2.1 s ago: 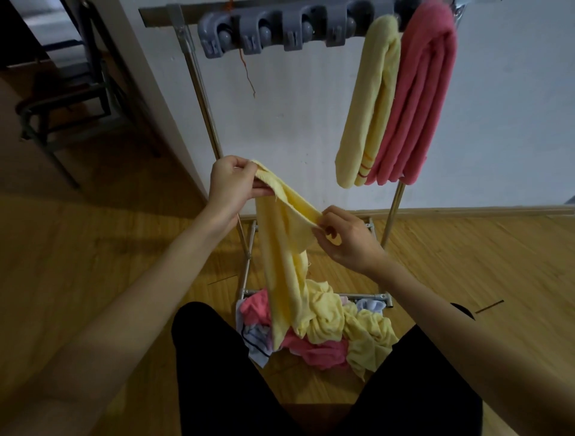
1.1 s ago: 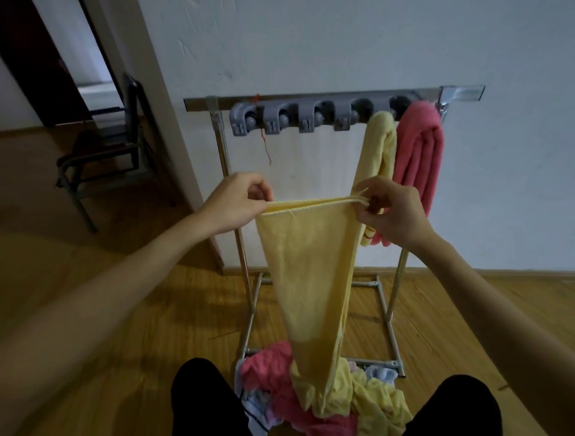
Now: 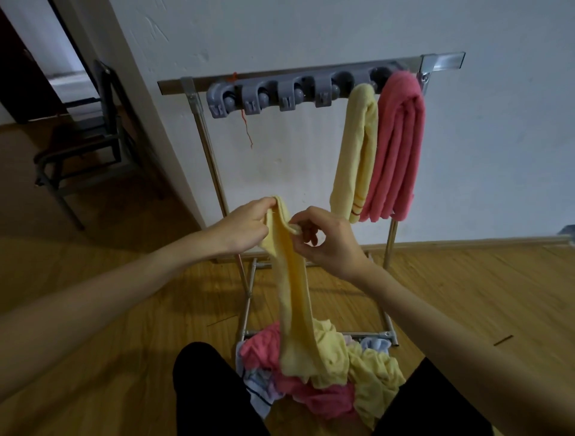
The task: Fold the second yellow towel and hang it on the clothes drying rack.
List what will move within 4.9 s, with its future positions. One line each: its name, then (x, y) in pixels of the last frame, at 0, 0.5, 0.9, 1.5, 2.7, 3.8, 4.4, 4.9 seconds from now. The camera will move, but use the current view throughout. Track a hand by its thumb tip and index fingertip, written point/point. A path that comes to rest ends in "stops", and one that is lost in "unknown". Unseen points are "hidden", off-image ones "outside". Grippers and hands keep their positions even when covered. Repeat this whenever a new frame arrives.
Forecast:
plain yellow towel: (293, 288) (290, 294) (290, 295) (294, 289) (284, 270) (292, 250) (268, 268) (295, 225)
left hand: (268, 226)/(281, 200) (267, 233)/(280, 203) (269, 234)/(279, 207) (264, 218)/(270, 206) (275, 206)/(256, 181) (286, 231)/(284, 229) (282, 220)/(280, 220) (272, 223)/(275, 214)
right hand: (294, 235)/(292, 226) (280, 242)/(278, 229) (277, 243)/(277, 230) (298, 226)/(292, 216) (290, 179)/(284, 176) (357, 256)/(362, 257) (281, 244)/(289, 240) (335, 196)/(336, 193)

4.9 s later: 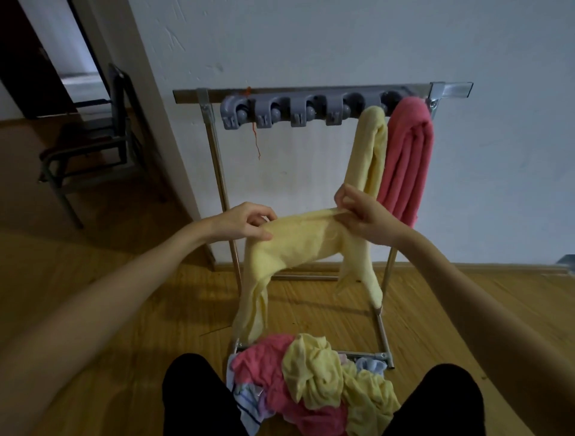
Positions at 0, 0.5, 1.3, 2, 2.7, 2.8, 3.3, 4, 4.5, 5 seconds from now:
plain yellow towel: (301, 240) (315, 219) (369, 95) (374, 122) (354, 161) (353, 163) (350, 168) (358, 163) (361, 170) (357, 177)
left hand: (278, 238)/(281, 228) (283, 226)/(290, 231) (323, 95)/(334, 82) (356, 94)/(371, 71) (361, 109)/(375, 99) (362, 109)/(375, 102) (351, 117)/(367, 104) (350, 167)/(329, 153) (350, 155)/(346, 154) (344, 150)/(340, 146)
right hand: (342, 214)/(343, 211) (377, 205)/(354, 210) (426, 107)/(405, 76) (393, 118)/(390, 89) (395, 156)/(391, 133) (399, 156)/(390, 133) (389, 144)/(381, 133) (381, 176)/(378, 164) (387, 174)/(382, 170) (386, 174)/(380, 166)

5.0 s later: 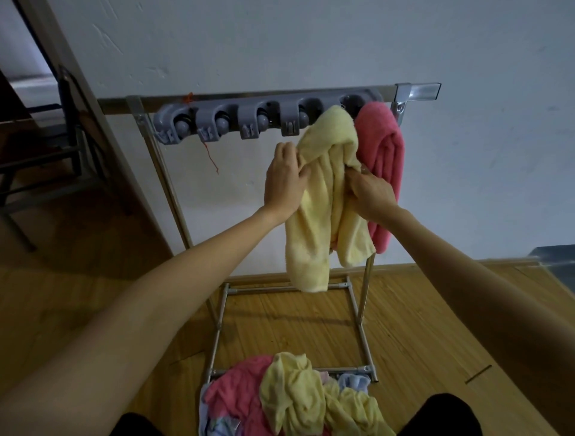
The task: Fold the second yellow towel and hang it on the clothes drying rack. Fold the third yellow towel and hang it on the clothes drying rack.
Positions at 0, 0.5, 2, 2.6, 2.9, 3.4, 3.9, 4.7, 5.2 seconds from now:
plain yellow towel: (321, 193) (328, 175) (312, 172) (304, 179) (285, 183) (283, 177) (310, 198) (282, 270) (282, 270)
left hand: (303, 165)/(298, 161) (305, 158)/(304, 154) (334, 205)/(319, 185) (304, 213)/(297, 208) (289, 206)/(283, 203) (291, 204)/(284, 199) (324, 230)/(311, 220) (283, 304)/(284, 291) (256, 404)/(255, 396)
right hand: (352, 189)/(346, 179) (353, 188)/(347, 177) (342, 203)/(341, 208) (339, 210)/(350, 177) (332, 222)/(338, 222) (335, 227)/(329, 227) (328, 233)/(332, 240) (329, 291)/(334, 276) (301, 410)/(304, 383)

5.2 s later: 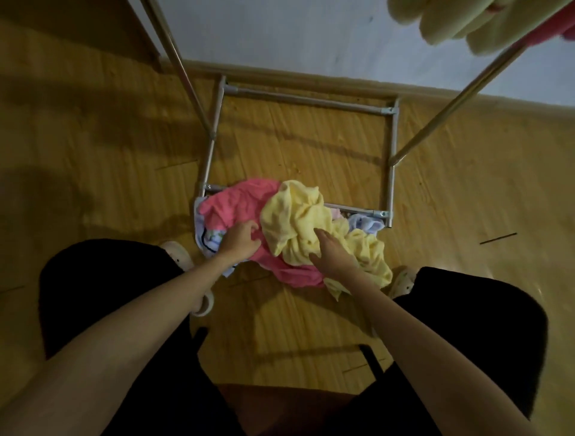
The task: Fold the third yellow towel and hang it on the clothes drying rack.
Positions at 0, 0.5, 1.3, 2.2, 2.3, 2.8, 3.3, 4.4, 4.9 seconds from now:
yellow towel with white tag: (295, 220) (296, 218) (298, 221) (340, 260) (342, 281) (338, 273) (281, 290) (297, 265) (234, 250)
left hand: (257, 240)/(257, 230) (282, 247)/(275, 241) (286, 201)/(287, 201) (325, 185)/(379, 195) (335, 232)/(389, 200) unknown
right hand: (310, 254)/(317, 227) (300, 258)/(302, 233) (297, 250)/(304, 219) (459, 204)/(401, 248) (479, 201)/(431, 259) (555, 168)/(474, 238) unknown

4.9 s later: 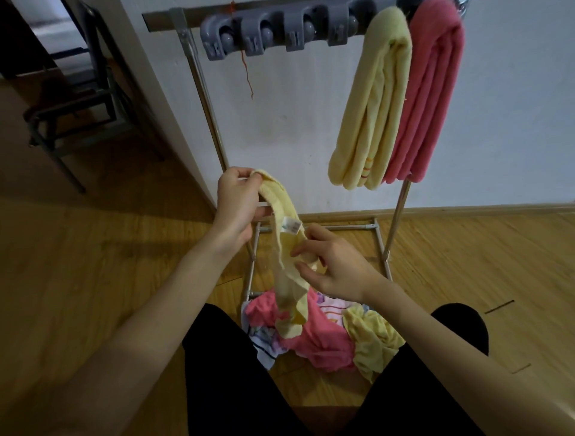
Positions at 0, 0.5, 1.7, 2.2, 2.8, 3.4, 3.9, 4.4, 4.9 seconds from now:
yellow towel with white tag: (287, 252) (283, 248) (296, 245) (303, 247) (287, 265) (287, 261) (294, 248) (308, 257) (294, 242)
left hand: (255, 173)/(259, 171) (240, 164)/(239, 162) (255, 180)/(280, 163) (254, 199)/(280, 180) (275, 201)/(283, 190) (266, 191)/(267, 194) (255, 169)/(267, 161) (286, 175)/(285, 168) (283, 223)/(282, 203)
right hand: (295, 262)/(292, 254) (308, 229)/(314, 232) (334, 160)/(331, 155) (323, 174)/(317, 168) (280, 214)/(278, 201) (274, 214)/(271, 191) (294, 172)/(286, 158) (317, 169)/(302, 161) (303, 157)/(298, 153)

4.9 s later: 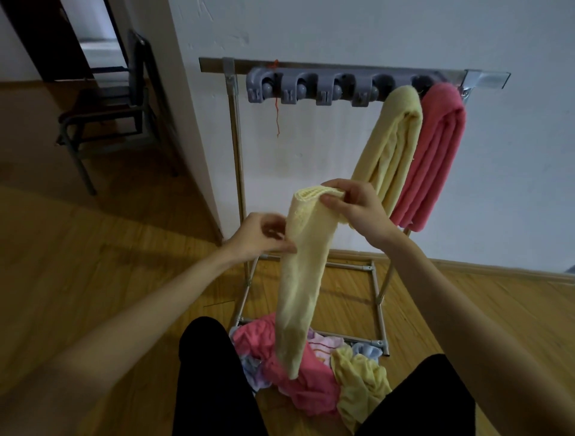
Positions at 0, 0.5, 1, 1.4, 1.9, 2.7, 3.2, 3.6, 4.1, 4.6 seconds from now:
yellow towel with white tag: (304, 270) (312, 243) (299, 244) (276, 274) (309, 256) (322, 200) (343, 146) (343, 133) (350, 143) (348, 151)
left hand: (295, 251)/(297, 232) (291, 266)/(289, 262) (284, 210)/(292, 211) (291, 229)/(291, 233) (286, 240)/(294, 227) (278, 196)/(299, 184) (318, 107)/(330, 91) (332, 82)/(339, 70) (340, 93)/(351, 78) (336, 118)/(349, 106)
right hand: (323, 196)/(318, 192) (364, 181)/(358, 182) (351, 274)/(360, 267) (294, 246)/(306, 235) (348, 234)/(347, 228) (370, 212)/(340, 195) (373, 133)/(366, 126) (383, 106)/(375, 92) (381, 123)/(381, 109) (376, 154)/(374, 121)

